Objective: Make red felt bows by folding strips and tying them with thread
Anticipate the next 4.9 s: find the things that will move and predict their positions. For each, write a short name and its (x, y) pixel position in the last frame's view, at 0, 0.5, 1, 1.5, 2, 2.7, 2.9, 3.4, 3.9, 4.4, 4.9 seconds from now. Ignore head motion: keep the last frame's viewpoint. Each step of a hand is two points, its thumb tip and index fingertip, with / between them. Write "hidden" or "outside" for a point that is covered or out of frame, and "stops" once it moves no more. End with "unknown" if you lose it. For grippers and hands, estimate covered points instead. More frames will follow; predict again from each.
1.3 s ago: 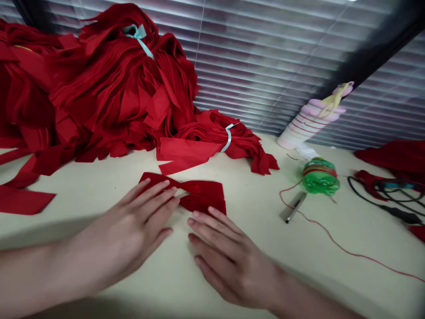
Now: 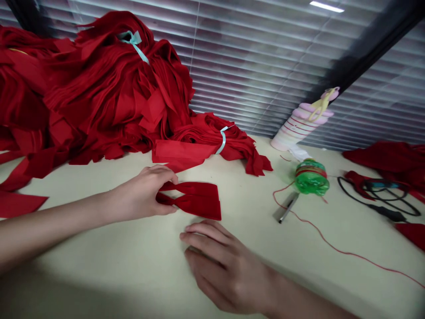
left hand: (176, 206)/(177, 190) (175, 197)/(173, 193) (171, 194)/(175, 200) (164, 201)/(173, 199) (162, 201)/(174, 197) (159, 209)/(175, 194) (161, 207)/(175, 195) (164, 197)/(175, 198) (168, 190)/(173, 189) (165, 193)/(173, 192) (169, 191)/(175, 188)
right hand: (199, 264)/(189, 261) (197, 266)/(186, 261) (198, 266)/(186, 262) (197, 263)/(185, 260) (196, 264)/(184, 262) (191, 256)/(186, 218) (191, 256)/(186, 218) (192, 256)/(186, 219) (192, 255)/(186, 221) (192, 254)/(186, 227) (194, 270)/(184, 269)

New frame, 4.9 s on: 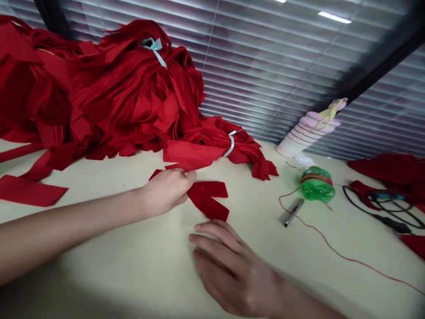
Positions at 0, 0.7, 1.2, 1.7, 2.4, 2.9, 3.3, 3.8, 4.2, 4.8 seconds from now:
red felt bow piece: (193, 190) (195, 190) (198, 192) (197, 181) (192, 194) (194, 197) (195, 196) (189, 193) stops
left hand: (181, 189)/(186, 187) (185, 191)/(190, 188) (187, 192)/(190, 189) (183, 180)/(182, 186) (178, 193)/(181, 196) (196, 238)/(196, 190) (184, 243)/(198, 195) (169, 187)/(172, 175) (158, 166)/(159, 164) (161, 176)/(161, 169)
right hand: (206, 263)/(197, 262) (206, 264)/(197, 263) (213, 239)/(204, 225) (215, 246)/(206, 248) (211, 253)/(201, 250) (206, 244)/(201, 215) (208, 236)/(212, 212) (212, 232)/(213, 215) (228, 205)/(225, 193) (228, 201)/(222, 194)

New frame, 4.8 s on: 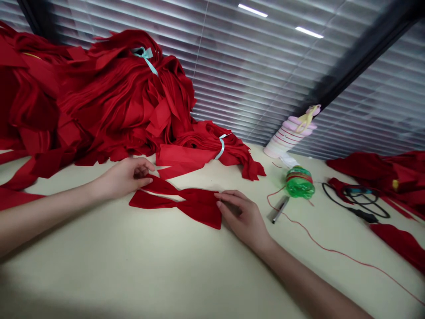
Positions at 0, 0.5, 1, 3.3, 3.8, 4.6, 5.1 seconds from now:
red felt bow piece: (181, 198) (173, 205) (173, 208) (181, 277) hidden outside outside
left hand: (154, 180)/(154, 173) (145, 183)/(150, 176) (143, 195)/(148, 186) (127, 183)/(133, 186) (130, 191)/(131, 190) (129, 189)/(130, 184) (133, 194)/(135, 184)
right hand: (219, 202)/(213, 196) (221, 207)/(222, 209) (218, 215)/(213, 216) (172, 217)/(173, 214) (242, 190)/(240, 189) (414, 267)/outside (401, 258)/(406, 259)

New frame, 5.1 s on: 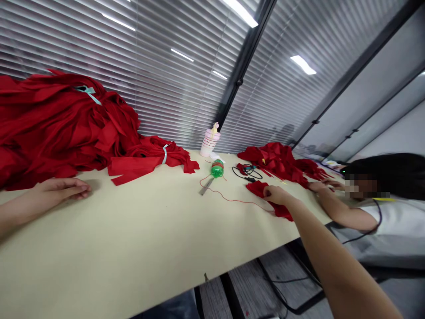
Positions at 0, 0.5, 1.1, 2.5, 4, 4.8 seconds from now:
red felt bow piece: (268, 194) (268, 197) (268, 197) (246, 183) stops
metal craft knife: (206, 186) (206, 186) (206, 186) (206, 186) (192, 184) (170, 193)
red thread: (236, 200) (236, 200) (236, 200) (193, 212) (159, 188) (145, 191)
left hand: (91, 191)/(91, 189) (87, 192)/(91, 190) (89, 194)/(92, 191) (93, 191)/(92, 195) (65, 235)/(76, 227) (115, 245)/(124, 209)
right hand: (261, 196)/(263, 196) (259, 192)/(262, 192) (264, 198)/(263, 199) (184, 260)/(173, 248) (186, 173)/(182, 176) (158, 185)/(151, 179)

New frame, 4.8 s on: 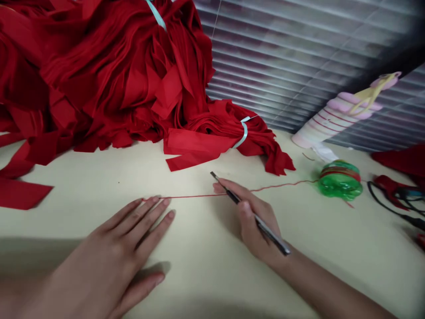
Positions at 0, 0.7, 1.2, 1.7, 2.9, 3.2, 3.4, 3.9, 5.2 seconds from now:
metal craft knife: (251, 214) (250, 236) (250, 237) (251, 238) (232, 245) (232, 241) (230, 242) (238, 239) (224, 238)
red thread: (209, 196) (203, 195) (200, 194) (202, 194) (205, 195) (207, 195) (206, 195) (209, 193) (201, 194)
left hand: (160, 272)/(177, 220) (153, 267)/(168, 220) stops
right hand: (238, 201)/(224, 181) (224, 210)/(214, 195) (221, 212)/(211, 198) (222, 211)/(213, 196) (220, 217)/(214, 222) (221, 217)/(214, 222) (219, 218)/(212, 219) (224, 213)/(215, 217) (211, 220)/(202, 209)

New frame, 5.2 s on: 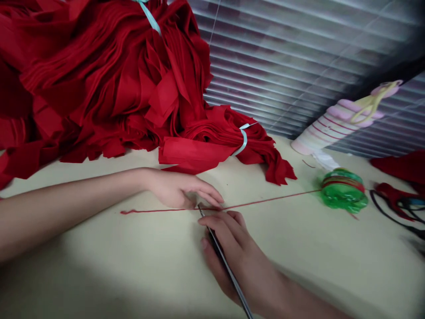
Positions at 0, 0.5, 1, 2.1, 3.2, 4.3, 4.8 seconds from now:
metal craft knife: (224, 261) (220, 264) (219, 268) (258, 261) (258, 255) stops
red thread: (198, 209) (203, 209) (206, 211) (221, 207) (215, 212) (213, 218) (246, 212)
left hand: (191, 207)/(228, 206) (195, 210)/(227, 207) (199, 212)/(224, 217) (207, 212)/(201, 223) (208, 215)/(203, 223) (196, 221)/(202, 214) (187, 214)/(191, 228)
right hand: (209, 242)/(199, 229) (205, 243)/(196, 230) (208, 253)/(205, 255) (220, 241)/(212, 247) (230, 241)/(204, 230) (223, 233)/(208, 234) (223, 233)/(208, 237)

